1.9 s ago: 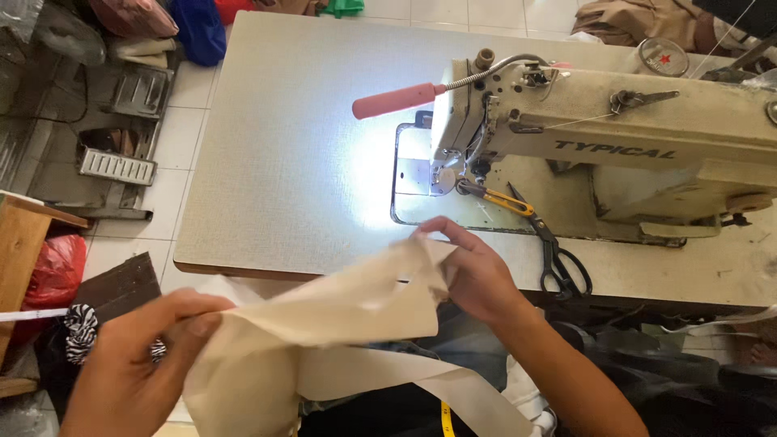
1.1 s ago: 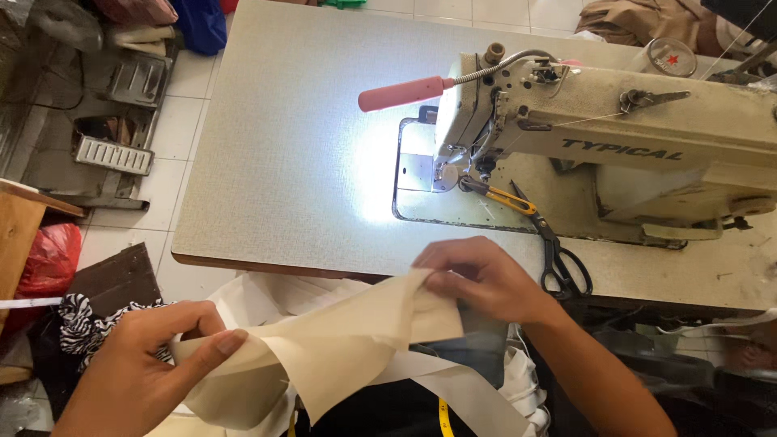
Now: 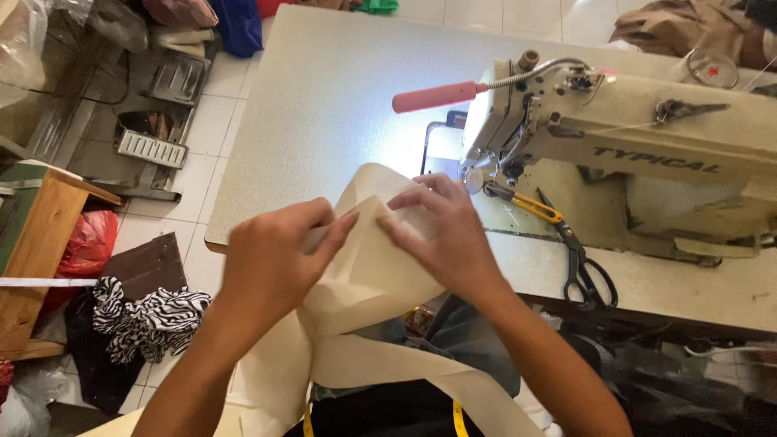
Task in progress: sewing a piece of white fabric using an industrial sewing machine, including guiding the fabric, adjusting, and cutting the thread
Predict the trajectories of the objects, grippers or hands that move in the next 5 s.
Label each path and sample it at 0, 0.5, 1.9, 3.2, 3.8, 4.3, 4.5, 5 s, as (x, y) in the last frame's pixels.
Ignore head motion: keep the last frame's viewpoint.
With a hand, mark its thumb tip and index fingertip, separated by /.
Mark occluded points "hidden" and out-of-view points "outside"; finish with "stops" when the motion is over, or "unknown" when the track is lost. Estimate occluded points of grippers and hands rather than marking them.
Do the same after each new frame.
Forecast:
white fabric piece: (352, 273) (352, 289) (357, 288) (368, 291) (383, 304) (377, 308) (384, 321) (358, 329)
left hand: (351, 223)/(326, 240) (360, 240)/(335, 258) (360, 263)/(348, 266) (377, 293)/(361, 297) (378, 288)/(365, 295) (368, 288)/(354, 293) (368, 301)/(348, 316) (313, 317)/(305, 317)
right hand: (379, 229)/(390, 207) (361, 272)/(375, 216) (377, 276)/(384, 209) (379, 287)/(377, 247) (407, 263)/(384, 268) (409, 286)/(399, 275) (427, 321)/(409, 308) (424, 302)/(417, 296)

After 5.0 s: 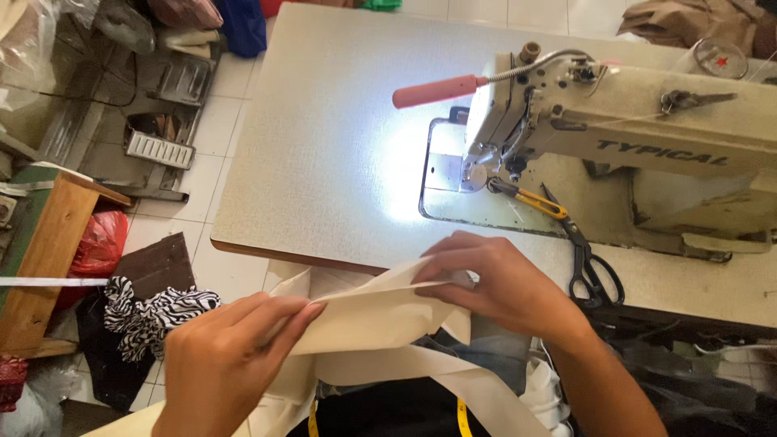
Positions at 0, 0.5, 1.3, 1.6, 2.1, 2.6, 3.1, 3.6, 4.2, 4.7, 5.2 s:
white fabric piece: (358, 318) (341, 335) (336, 340) (337, 339) (338, 334) (341, 340) (342, 358) (346, 286) (261, 290) (259, 172) (323, 163)
left hand: (314, 306)/(305, 307) (265, 340)/(262, 334) (251, 341)/(248, 329) (251, 340)/(247, 329) (250, 333)/(248, 325) (287, 350)/(287, 346) (386, 317)/(395, 288) (367, 229)/(364, 225) (238, 267)/(232, 266) (326, 146)/(310, 130) (461, 195)/(452, 188)
right hand: (424, 292)/(417, 286) (414, 326)/(415, 301) (419, 320)/(419, 314) (418, 319)/(418, 311) (420, 301)/(414, 298) (418, 266)/(407, 265) (425, 299)/(411, 305) (404, 278)/(406, 225) (281, 234)/(291, 229) (371, 172)/(376, 178) (474, 210)/(480, 218)

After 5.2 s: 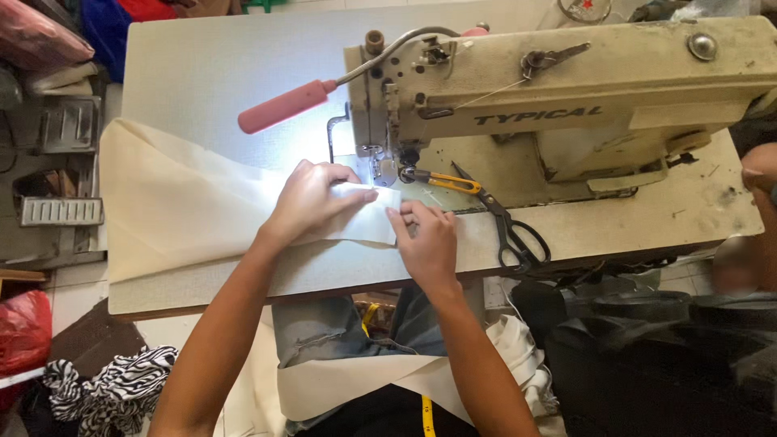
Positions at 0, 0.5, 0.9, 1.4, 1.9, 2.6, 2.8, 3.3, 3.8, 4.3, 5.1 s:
left hand: (371, 198)/(361, 193) (371, 194)/(361, 191) (366, 185)/(358, 181) (358, 178)/(349, 176) (361, 174)/(350, 175) (363, 209)/(357, 200) (360, 203)/(355, 199) (368, 217)/(373, 205) (366, 216)/(368, 211) (363, 212)/(373, 203) (359, 197)/(370, 190)
right hand: (387, 211)/(396, 216) (383, 211)/(387, 207) (381, 206)/(384, 197) (379, 199)/(383, 190) (381, 195)/(384, 184) (389, 196)/(381, 186) (388, 206)/(373, 195) (383, 211)/(379, 208) (504, 196)/(501, 184) (573, 189)/(585, 172) (578, 189)/(582, 173)

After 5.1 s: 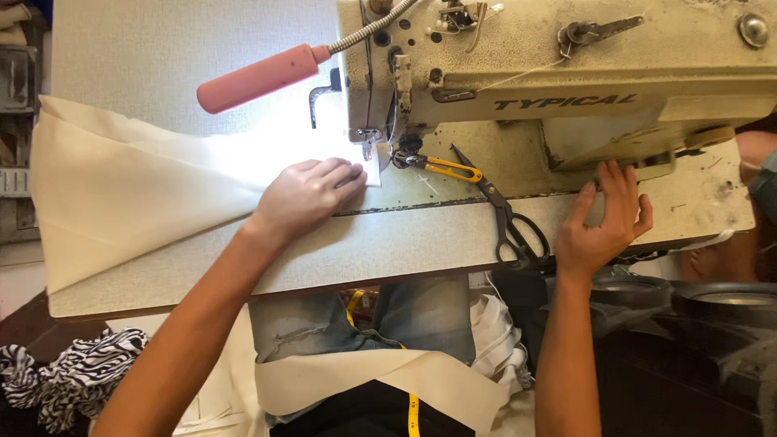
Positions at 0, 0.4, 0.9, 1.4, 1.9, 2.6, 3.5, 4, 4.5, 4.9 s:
white fabric piece: (164, 192) (163, 193) (161, 187) (159, 177) (160, 169) (144, 174) (126, 270) (119, 271) (119, 269) (128, 261)
yellow thread snips: (447, 168) (447, 168) (447, 168) (447, 168) (447, 168) (447, 168) (429, 178) (345, 213) (341, 217) (412, 173)
left hand: (349, 185)/(361, 176) (345, 181)/(359, 174) (346, 182)/(361, 178) (349, 169)/(357, 161) (355, 163)/(358, 151) (340, 153)/(344, 141) (271, 172)/(241, 136) (266, 158)/(258, 159) (269, 160)/(263, 162) (337, 207)/(334, 161)
right hand: (592, 184)/(597, 166) (592, 185)/(598, 167) (594, 185)/(591, 169) (592, 187)/(596, 168) (592, 186)/(596, 169) outside (449, 182)/(469, 178) (351, 213)/(352, 188) (345, 222)/(350, 202) (401, 194)/(407, 168)

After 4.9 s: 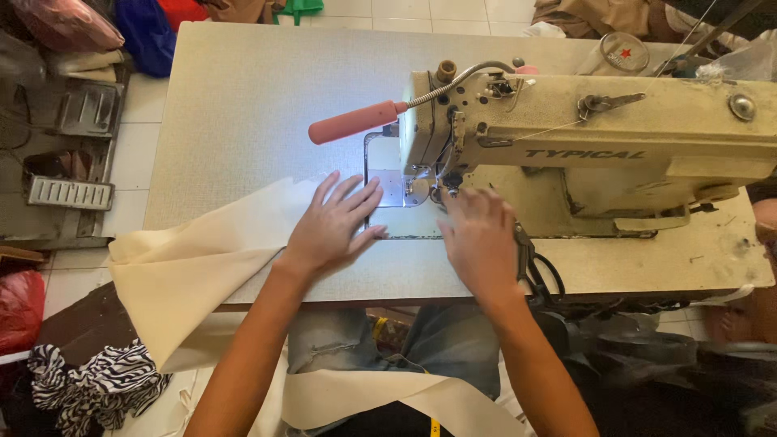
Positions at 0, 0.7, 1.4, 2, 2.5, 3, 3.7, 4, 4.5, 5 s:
white fabric piece: (212, 255) (220, 253) (202, 260) (226, 263) (269, 322) (303, 322) (355, 408) (368, 302) (371, 317) (357, 319)
yellow thread snips: (452, 202) (480, 222) stops
left hand: (383, 228)/(383, 190) (375, 230)/(378, 230) (323, 177)/(358, 200) (257, 205)/(261, 192) (336, 305)/(320, 300) (280, 308)/(263, 294) (320, 389)/(298, 409) (364, 209)/(352, 235) (392, 233)/(403, 232) (370, 219)/(377, 225)
right hand: (437, 222)/(443, 201) (405, 255)/(390, 227) (407, 232)/(395, 221) (309, 271)/(299, 253) (325, 262)/(316, 259) (385, 283)/(367, 241) (441, 342)/(431, 354) (452, 206)/(451, 208) (423, 244)/(431, 209) (380, 266)/(417, 220)

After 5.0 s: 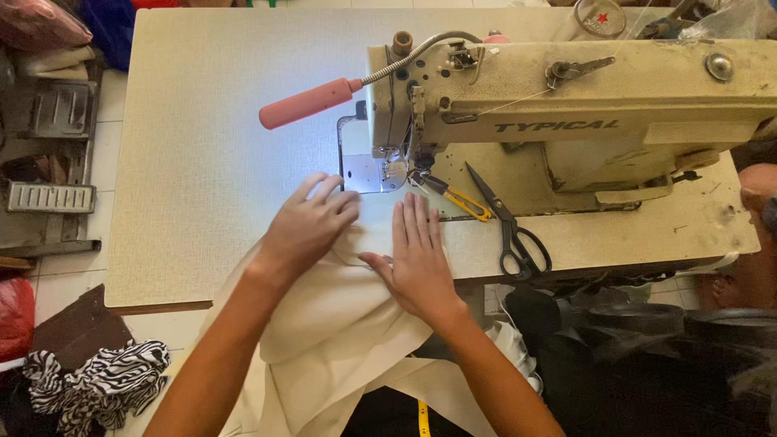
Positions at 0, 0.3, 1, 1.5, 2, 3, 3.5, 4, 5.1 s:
white fabric piece: (340, 310) (344, 320) (328, 321) (320, 327) (337, 328) (343, 307) (344, 308) (343, 293) (334, 294)
left hand: (348, 207)/(356, 212) (375, 224)/(389, 206) (376, 231)/(385, 208) (369, 261)/(392, 245) (379, 254)/(398, 227) (372, 213)/(391, 190) (376, 214)/(393, 192) (367, 208)/(384, 188) (367, 213)/(392, 190)
right hand: (361, 255)/(397, 205) (372, 252)/(389, 199) (346, 305)/(366, 278) (379, 257)/(394, 227) (374, 249)/(390, 211) (378, 213)/(394, 173) (380, 211)/(397, 174) (577, 203)/(599, 184) (375, 243)/(395, 197)

